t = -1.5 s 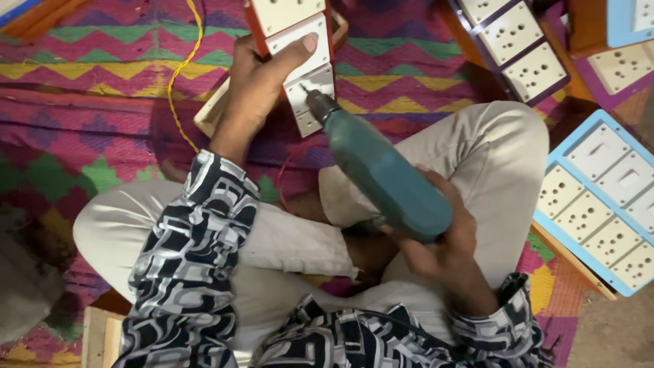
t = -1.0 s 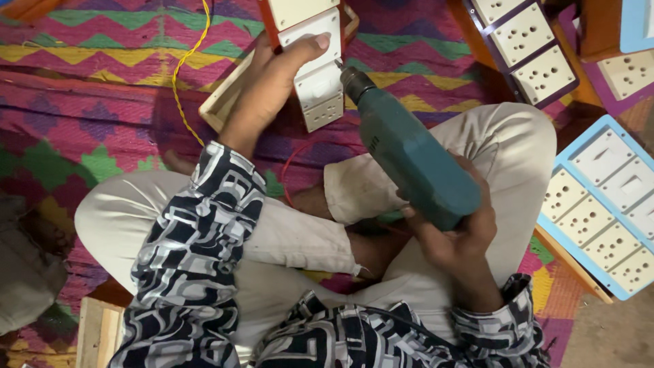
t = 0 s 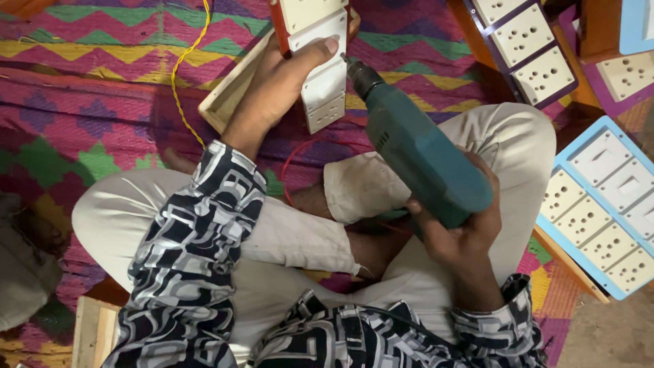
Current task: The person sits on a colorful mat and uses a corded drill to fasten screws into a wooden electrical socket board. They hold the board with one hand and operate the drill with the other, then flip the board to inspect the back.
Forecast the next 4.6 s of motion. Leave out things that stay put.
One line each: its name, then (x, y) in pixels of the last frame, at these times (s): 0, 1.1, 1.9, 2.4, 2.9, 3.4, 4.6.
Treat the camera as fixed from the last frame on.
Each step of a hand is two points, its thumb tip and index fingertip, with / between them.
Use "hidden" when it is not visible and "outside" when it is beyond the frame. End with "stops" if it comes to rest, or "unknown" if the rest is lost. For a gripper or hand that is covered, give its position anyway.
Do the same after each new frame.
teal corded drill: (423, 153) (423, 143) (376, 107) (391, 116) (406, 130) (392, 130) (401, 128)
red panel with white sockets and switches: (317, 51) (316, 48) (273, 34) (289, 39) (299, 41) (299, 47) (306, 46)
open wooden box: (243, 80) (243, 80) (195, 71) (213, 61) (220, 62) (227, 62) (227, 62)
left hand: (327, 47)/(330, 32) (321, 34)/(331, 25) (267, 2)/outside (286, 8)/(294, 11) (295, 16)/(305, 14) (301, 24)/(308, 32) (308, 25)/(315, 34)
right hand: (414, 200)/(460, 160) (420, 192)/(456, 149) (372, 158)/(404, 111) (388, 168)/(427, 118) (399, 172)/(430, 135) (389, 169)/(414, 132) (399, 159)/(422, 127)

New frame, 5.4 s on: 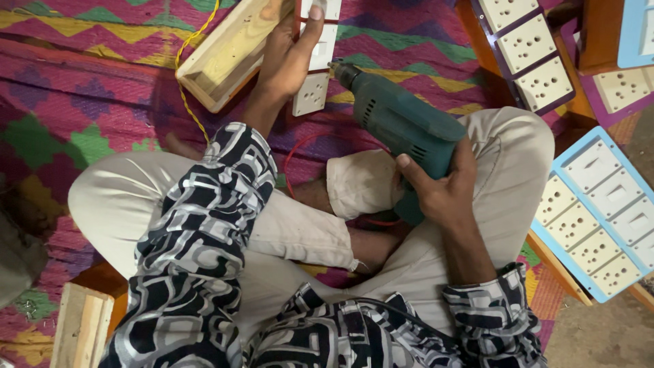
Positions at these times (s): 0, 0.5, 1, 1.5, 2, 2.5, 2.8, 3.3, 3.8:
teal corded drill: (407, 123) (406, 125) (404, 122) (413, 117) (423, 127) (421, 124) (421, 120) (419, 116) (420, 114)
red panel with white sockets and switches: (319, 39) (319, 39) (321, 40) (321, 39) (331, 38) (347, 43) stops
left hand: (317, 12)/(326, 25) (318, 12)/(324, 36) (318, 14)/(318, 40) (303, 9)/(315, 30) (315, 12)/(332, 26) (331, 52)/(331, 56) (326, 61)/(327, 58) (325, 58)/(331, 49) (327, 59)/(336, 44)
right hand: (402, 155)/(426, 127) (401, 157)/(426, 125) (400, 151)/(423, 124) (416, 142)/(434, 124) (416, 161)/(443, 128) (416, 161)/(435, 127) (416, 156)/(434, 124) (414, 152)/(434, 119) (413, 148)/(436, 122)

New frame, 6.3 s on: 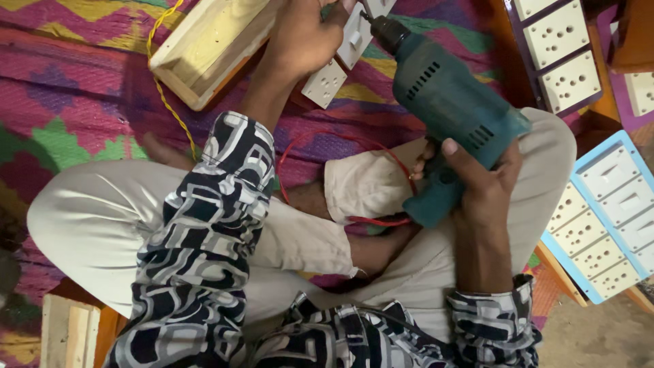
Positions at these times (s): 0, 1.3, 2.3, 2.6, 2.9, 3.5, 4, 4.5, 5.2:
teal corded drill: (455, 102) (453, 103) (430, 142) (427, 139) (423, 134) (432, 135) (433, 136) (407, 132) (405, 173)
red panel with white sockets and switches: hidden (354, 32) (350, 28) (350, 27) (350, 28) (355, 31) (356, 28) (364, 19) (394, 2)
right hand: (446, 141)/(452, 113) (442, 135)/(455, 110) (426, 179)/(448, 136) (424, 174)/(441, 135) (422, 171)/(440, 134) (430, 175)/(461, 135) (441, 159)/(482, 129) (404, 166)/(451, 112) (396, 113)/(436, 76)

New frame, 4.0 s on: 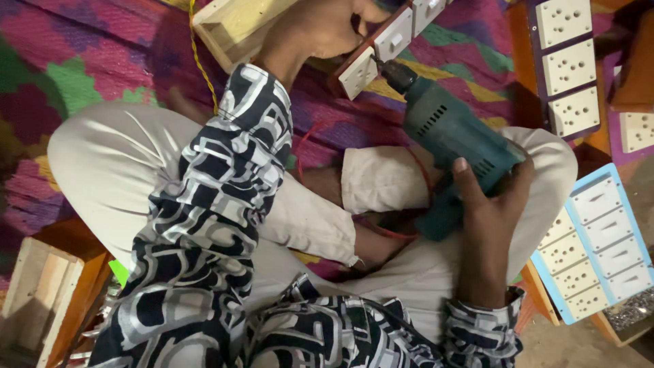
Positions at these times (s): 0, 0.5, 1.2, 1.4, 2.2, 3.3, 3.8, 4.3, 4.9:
teal corded drill: (458, 138) (433, 131) (426, 171) stops
red panel with white sockets and switches: (396, 31) (406, 23) (436, 13) (439, 18) (440, 25) stops
left hand: (381, 56)/(407, 22) (384, 58)/(408, 27) (392, 46)/(426, 24) (397, 63)/(410, 32) (319, 21)/(329, 5) (363, 100)/(370, 83) (360, 102)/(363, 83) (352, 66)/(353, 65) (356, 92)/(356, 77)
right hand: (458, 163)/(498, 141) (419, 167)/(474, 120) (420, 116)/(460, 88) (394, 71)/(409, 83) (408, 85)/(402, 90) (400, 87)/(402, 88) (401, 86)/(404, 87) (401, 87)/(405, 88) (398, 84)/(397, 82)

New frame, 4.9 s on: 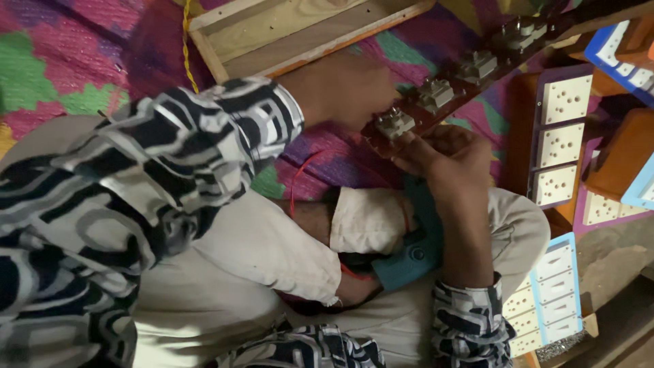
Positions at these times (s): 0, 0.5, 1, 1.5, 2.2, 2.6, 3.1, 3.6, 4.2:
red panel with white sockets and switches: (458, 83) (464, 79) (462, 81) (462, 83) (462, 84) (461, 83) (458, 81) (454, 77) (451, 69)
left hand: (360, 124)/(362, 108) (416, 112)/(417, 110) (412, 113)/(413, 113) (414, 119)/(410, 117) (416, 118)/(408, 124) (411, 119)/(413, 118) (410, 109)/(401, 108) (407, 105)/(415, 105) (401, 86)/(408, 83)
right hand: (408, 134)/(405, 129) (409, 132)/(409, 128) (408, 132)/(406, 130) (409, 134)/(408, 131) (404, 132)/(406, 127) (407, 132)/(407, 130) (434, 123)/(417, 126) (420, 118)/(411, 124) (423, 117)/(410, 122)

